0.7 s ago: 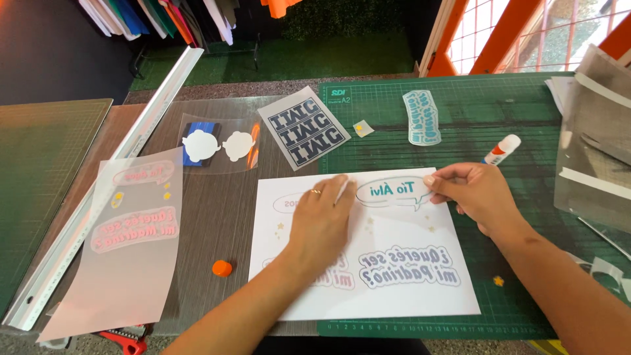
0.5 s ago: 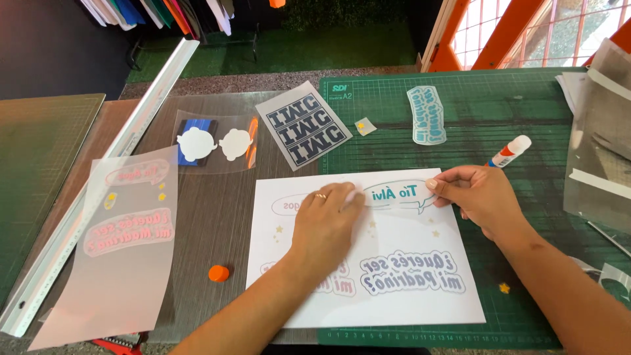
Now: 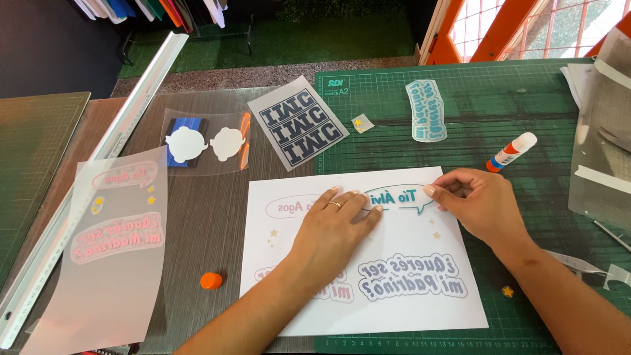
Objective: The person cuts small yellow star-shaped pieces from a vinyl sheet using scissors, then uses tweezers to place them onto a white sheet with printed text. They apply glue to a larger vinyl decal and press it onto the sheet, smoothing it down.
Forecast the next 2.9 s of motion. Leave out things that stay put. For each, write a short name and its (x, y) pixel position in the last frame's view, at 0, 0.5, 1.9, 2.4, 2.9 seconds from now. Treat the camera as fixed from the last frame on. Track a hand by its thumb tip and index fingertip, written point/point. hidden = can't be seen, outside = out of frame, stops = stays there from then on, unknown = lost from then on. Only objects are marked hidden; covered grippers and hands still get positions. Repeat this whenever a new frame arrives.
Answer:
teal 'Tío Álvi' speech-bubble vinyl decal: (395, 197) (394, 199) (394, 199) (389, 198) (379, 200)
right hand: (427, 188)/(433, 192) (426, 191)/(433, 197) (428, 207)/(421, 195) (390, 155)/(397, 123) (371, 180)/(373, 142)

